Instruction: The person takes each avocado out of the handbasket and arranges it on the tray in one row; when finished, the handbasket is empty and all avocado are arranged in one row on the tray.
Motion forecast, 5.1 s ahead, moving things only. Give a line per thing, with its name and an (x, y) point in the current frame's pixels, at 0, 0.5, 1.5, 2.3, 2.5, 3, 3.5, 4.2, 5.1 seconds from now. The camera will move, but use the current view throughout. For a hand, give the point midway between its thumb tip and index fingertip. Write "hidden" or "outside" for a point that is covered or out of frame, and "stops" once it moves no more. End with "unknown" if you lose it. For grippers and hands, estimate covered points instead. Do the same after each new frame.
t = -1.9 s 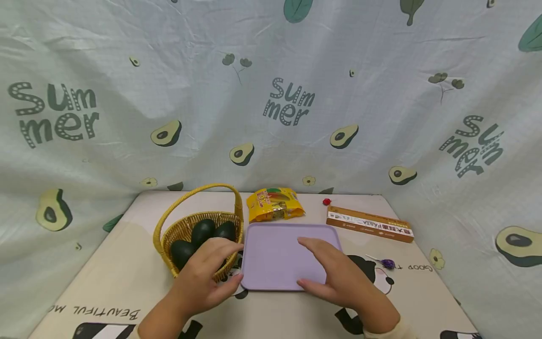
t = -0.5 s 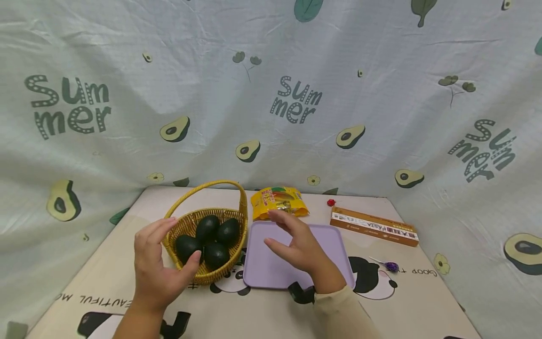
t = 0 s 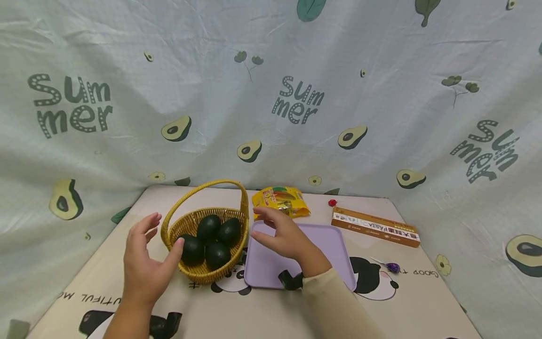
dark green avocado: (229, 233) (229, 233) (229, 233) (229, 233) (229, 233) (227, 238) (226, 237) (220, 226) (221, 224)
right hand: (248, 221) (238, 217) (224, 217) (215, 222) (214, 225) (215, 231) (215, 231) (209, 219) (214, 228)

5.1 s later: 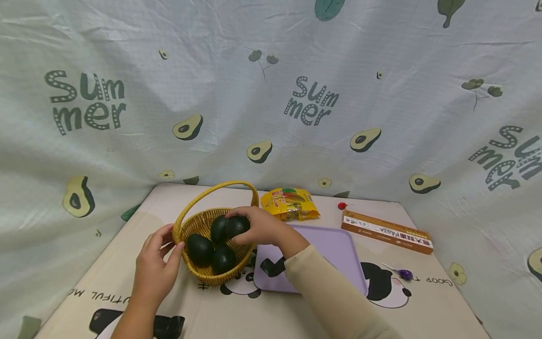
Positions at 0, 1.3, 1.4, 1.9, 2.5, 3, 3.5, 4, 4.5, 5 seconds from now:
dark green avocado: (237, 227) (263, 228) (264, 229) (267, 237) (267, 244) (267, 245) (270, 246) (274, 245) (282, 244) hidden
right hand: (225, 230) (254, 225) (255, 227) (259, 235) (260, 243) (258, 243) (262, 243) (267, 237) (268, 231) (258, 224)

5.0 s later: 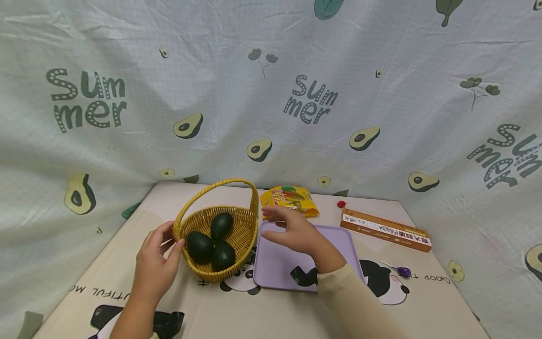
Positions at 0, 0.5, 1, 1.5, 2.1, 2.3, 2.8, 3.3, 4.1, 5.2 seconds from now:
dark green avocado: (222, 226) (222, 226) (222, 226) (222, 226) (222, 226) (220, 226) (220, 228) (224, 233) (226, 231) (234, 229)
right hand: (257, 221) (239, 217) (227, 214) (221, 214) (215, 216) (212, 217) (211, 223) (212, 230) (212, 231) (223, 233)

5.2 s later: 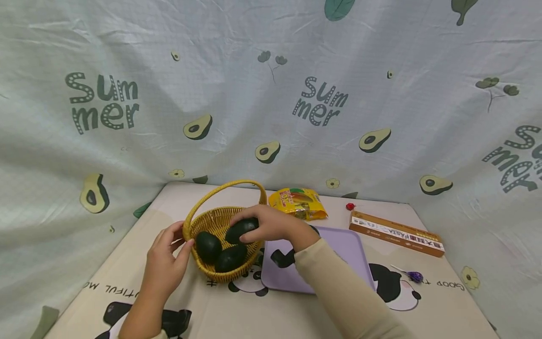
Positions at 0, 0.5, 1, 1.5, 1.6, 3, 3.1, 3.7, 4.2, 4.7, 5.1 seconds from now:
dark green avocado: (310, 234) (310, 234) (310, 234) (310, 234) (310, 234) (310, 234) (310, 234) (294, 257) (274, 255) stops
dark green avocado: (242, 230) (261, 227) (280, 214) (298, 209) (301, 209) (317, 235) (317, 237) (315, 252) (300, 256) stops
right hand: (231, 233) (252, 232) (271, 214) (289, 207) (292, 208) (311, 232) (310, 234) (308, 248) (294, 250) (294, 250) (307, 243)

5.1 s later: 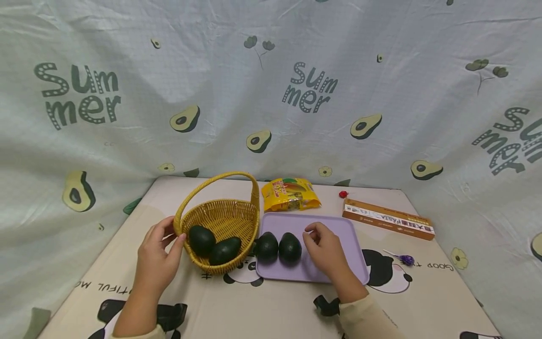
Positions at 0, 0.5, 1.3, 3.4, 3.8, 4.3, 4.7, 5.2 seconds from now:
dark green avocado: (225, 250) (225, 250) (225, 250) (225, 250) (225, 254) (224, 253) (228, 245) (231, 225)
right hand: (301, 234) (297, 228) (259, 219) (211, 249) (213, 254) (213, 252) (217, 242) (223, 225)

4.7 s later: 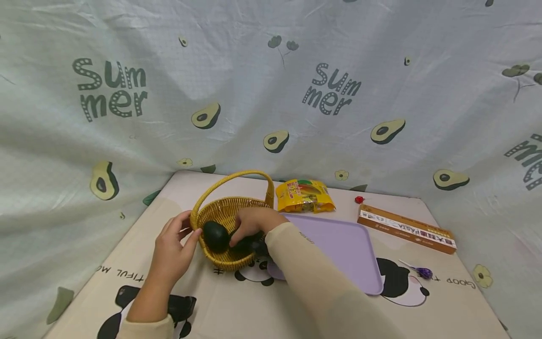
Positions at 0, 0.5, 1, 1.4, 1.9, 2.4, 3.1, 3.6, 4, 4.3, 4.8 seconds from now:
dark green avocado: (242, 243) (246, 223) (265, 211) (282, 206) (309, 206) (325, 225) (327, 244) (325, 247) (326, 247) stops
right hand: (231, 239) (237, 222) (254, 214) (272, 207) (300, 205) (315, 216) (321, 237) (323, 239) (325, 241) (329, 238) (329, 235)

